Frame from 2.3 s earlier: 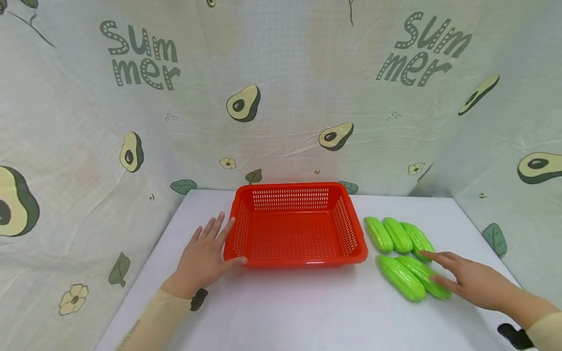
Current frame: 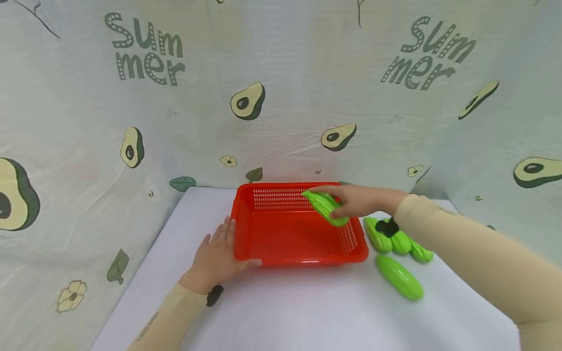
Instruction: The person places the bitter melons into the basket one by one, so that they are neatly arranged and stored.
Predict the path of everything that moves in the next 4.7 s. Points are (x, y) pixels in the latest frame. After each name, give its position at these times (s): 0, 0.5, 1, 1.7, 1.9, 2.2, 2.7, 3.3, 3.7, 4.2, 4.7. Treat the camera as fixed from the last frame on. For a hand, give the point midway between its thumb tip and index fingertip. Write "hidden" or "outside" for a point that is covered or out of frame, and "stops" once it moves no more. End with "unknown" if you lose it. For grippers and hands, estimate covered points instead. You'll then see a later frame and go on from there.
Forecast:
green bitter melon: (327, 208) (277, 221) (269, 226) (259, 227) stops
right hand: (323, 206) (270, 220) (262, 226) (254, 226) (253, 226) (256, 225) (308, 205) (405, 270) (397, 279) stops

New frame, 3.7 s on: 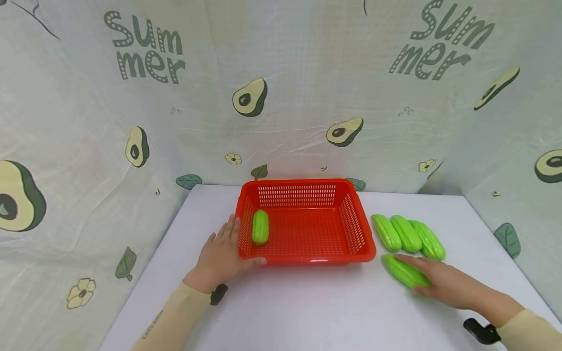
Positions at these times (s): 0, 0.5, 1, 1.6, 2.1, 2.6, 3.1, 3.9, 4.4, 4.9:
green bitter melon: (407, 274) (408, 277) (410, 278) (420, 282) (428, 276) (380, 210) (307, 211) (283, 220) (278, 224) (277, 226)
right hand: (407, 281) (408, 280) (409, 282) (419, 285) (426, 275) (382, 212) (305, 209) (279, 219) (274, 223) (273, 223)

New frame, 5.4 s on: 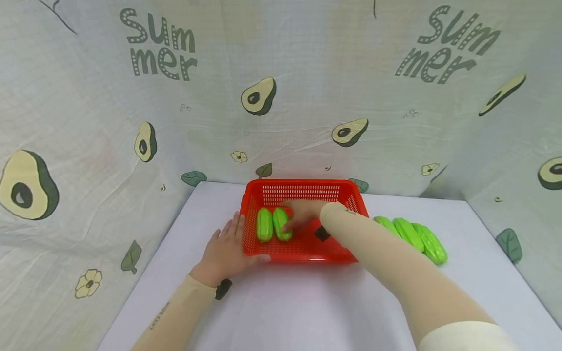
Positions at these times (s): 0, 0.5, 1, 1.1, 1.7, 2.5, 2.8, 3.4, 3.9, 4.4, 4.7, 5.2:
green bitter melon: (430, 244) (430, 244) (430, 244) (430, 244) (430, 244) (433, 241) (433, 242) (434, 243) (434, 243) (442, 240) (443, 225) (388, 196)
right hand: (281, 220) (333, 202) (411, 223) (420, 227) (433, 241) (432, 243) (431, 243) (432, 243) (432, 243) (445, 240) (445, 226) (388, 199)

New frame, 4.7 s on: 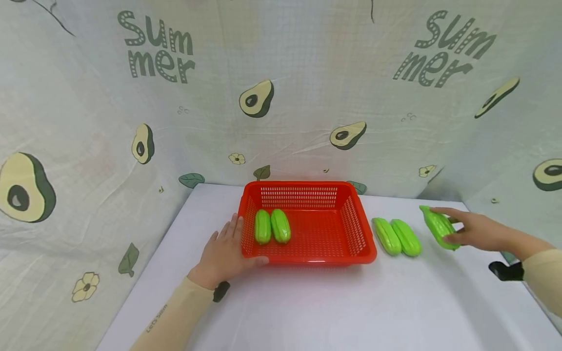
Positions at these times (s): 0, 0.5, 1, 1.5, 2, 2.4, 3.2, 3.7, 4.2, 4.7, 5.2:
green bitter melon: (440, 228) (385, 199) (324, 208) (307, 217) (303, 222) (297, 226) stops
right hand: (442, 228) (386, 201) (322, 208) (302, 218) (298, 223) (294, 225) (294, 226) (304, 215) (360, 206) (411, 228) (406, 236)

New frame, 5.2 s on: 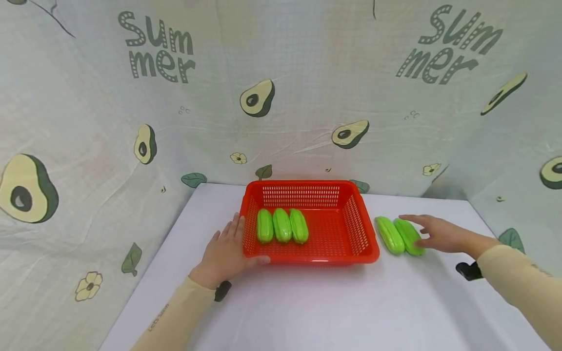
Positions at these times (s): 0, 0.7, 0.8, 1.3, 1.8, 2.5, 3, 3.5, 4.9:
green bitter melon: (409, 237) (409, 237) (409, 237) (411, 237) (412, 236) (417, 232) (413, 209) (360, 199) (316, 212)
right hand: (410, 236) (407, 239) (407, 239) (408, 240) (409, 239) (414, 234) (409, 212) (359, 204) (312, 214)

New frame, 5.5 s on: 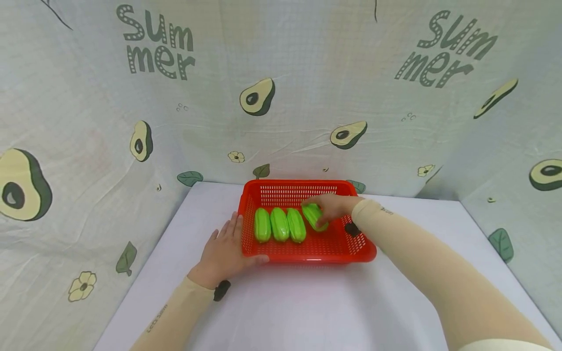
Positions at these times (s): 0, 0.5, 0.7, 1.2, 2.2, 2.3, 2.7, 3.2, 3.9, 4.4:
right hand: (310, 218) (307, 226) (307, 226) (306, 226) (330, 214) (343, 212) (396, 219) (400, 229) (391, 235) (385, 235)

